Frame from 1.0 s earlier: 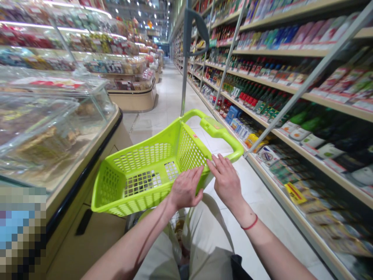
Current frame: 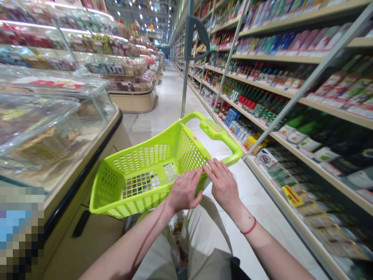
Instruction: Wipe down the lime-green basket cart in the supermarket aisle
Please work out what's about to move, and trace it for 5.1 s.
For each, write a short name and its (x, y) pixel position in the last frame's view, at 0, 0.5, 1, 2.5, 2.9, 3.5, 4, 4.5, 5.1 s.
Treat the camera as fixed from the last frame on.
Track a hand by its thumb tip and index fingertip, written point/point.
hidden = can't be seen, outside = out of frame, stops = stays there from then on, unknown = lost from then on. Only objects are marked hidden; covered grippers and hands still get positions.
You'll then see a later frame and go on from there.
left hand: (200, 191)/(203, 168) (201, 192)/(203, 168) (202, 192)/(203, 168) (196, 199)/(197, 174) stops
right hand: (216, 176)/(203, 166) (234, 166)/(223, 152) (225, 171)/(211, 160) (218, 174)/(205, 164) (240, 161)/(228, 151) (216, 176)/(202, 167) (238, 163)/(225, 153) (225, 170)/(209, 162) (212, 175)/(200, 166)

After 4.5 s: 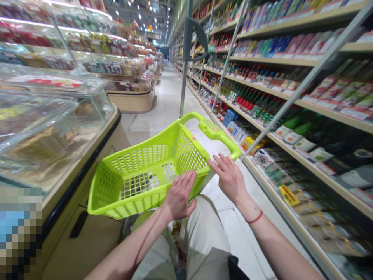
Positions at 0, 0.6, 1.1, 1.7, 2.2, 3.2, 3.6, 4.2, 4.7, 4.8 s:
right hand: (223, 170)/(208, 161) (211, 175)/(199, 166) (233, 164)/(221, 152) (234, 163)/(220, 154) (206, 178)/(194, 168) (215, 174)/(201, 167) (235, 164)/(223, 151) (224, 168)/(210, 160) (213, 172)/(202, 162) (209, 176)/(197, 166)

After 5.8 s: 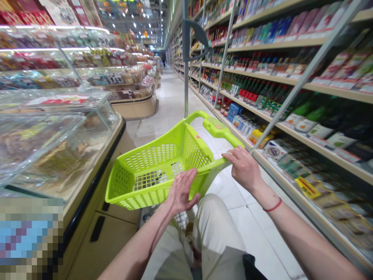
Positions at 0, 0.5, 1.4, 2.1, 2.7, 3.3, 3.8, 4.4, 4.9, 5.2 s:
lime-green basket cart: (172, 163) (177, 156) (180, 159) (159, 160) stops
white wipe: (217, 167) (209, 164) (210, 155) (198, 162) (162, 170) (178, 167) (201, 160) (208, 156) (205, 154) (185, 165)
left hand: (197, 194)/(196, 170) (181, 183)/(178, 165) (157, 190)/(157, 175) (154, 199)/(143, 173) (157, 187)/(148, 170) (158, 186)/(147, 178) (160, 188)/(145, 180) (158, 190)/(141, 182) stops
right hand: (235, 160)/(221, 156) (213, 170)/(203, 165) (213, 155)/(203, 152) (203, 166)/(195, 159) (164, 182)/(158, 173) (180, 178)/(172, 170) (204, 167)/(198, 160) (213, 162)/(205, 155) (207, 155)/(202, 154) (189, 179)/(180, 166)

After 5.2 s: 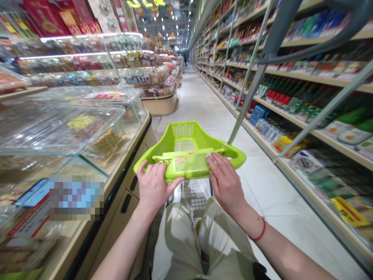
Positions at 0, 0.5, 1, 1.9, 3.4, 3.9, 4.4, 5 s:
white wipe: (210, 158) (200, 159) (185, 171) (196, 168) (181, 152) (186, 158) (204, 150) (175, 166)
right hand: (213, 172)/(206, 158) (205, 172)/(197, 158) (198, 183)/(182, 179) (209, 179)/(194, 176) (178, 158)/(176, 155) (190, 156)/(189, 155) (206, 154)/(202, 149) (182, 181)/(170, 170)

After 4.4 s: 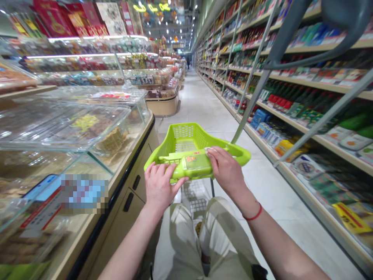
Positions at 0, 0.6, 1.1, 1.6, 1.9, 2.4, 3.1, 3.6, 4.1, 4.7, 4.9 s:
white wipe: (209, 151) (180, 166) (209, 161) (194, 164) (227, 157) (203, 162) (217, 160) (234, 149) (212, 162) (226, 159) (210, 161)
right hand: (210, 155)/(206, 150) (187, 180)/(176, 169) (212, 175)/(206, 162) (198, 178)/(191, 166) (228, 168)/(223, 156) (205, 177)/(199, 165) (219, 174)/(215, 161) (238, 147)/(231, 149) (215, 179)/(211, 162) (231, 173)/(225, 156) (216, 177)/(210, 161)

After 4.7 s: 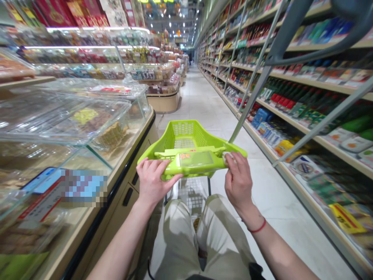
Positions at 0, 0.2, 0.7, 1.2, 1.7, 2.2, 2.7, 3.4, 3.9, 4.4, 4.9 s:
white wipe: (227, 156) (211, 158) (235, 150) (226, 156) (227, 155) (213, 158) (205, 152) (198, 161) (211, 164) (208, 165) (200, 154)
left hand: (180, 174)/(170, 162) (180, 174)/(170, 163) (180, 174)/(170, 162) (179, 173)/(171, 163) (180, 173)/(171, 164) (179, 173)/(171, 163) (180, 172)/(171, 163) (178, 173)/(171, 163) (175, 172)/(171, 163) (173, 171)/(171, 163) (177, 173)/(171, 162)
right hand: (231, 171)/(226, 153) (216, 175)/(211, 158) (241, 152)/(232, 149) (231, 169)/(224, 153) (234, 168)/(225, 154) (219, 175)/(211, 157) (207, 161)/(202, 150) (207, 175)/(195, 161) (179, 169)/(172, 158) (175, 168)/(169, 157) (201, 163)/(197, 151)

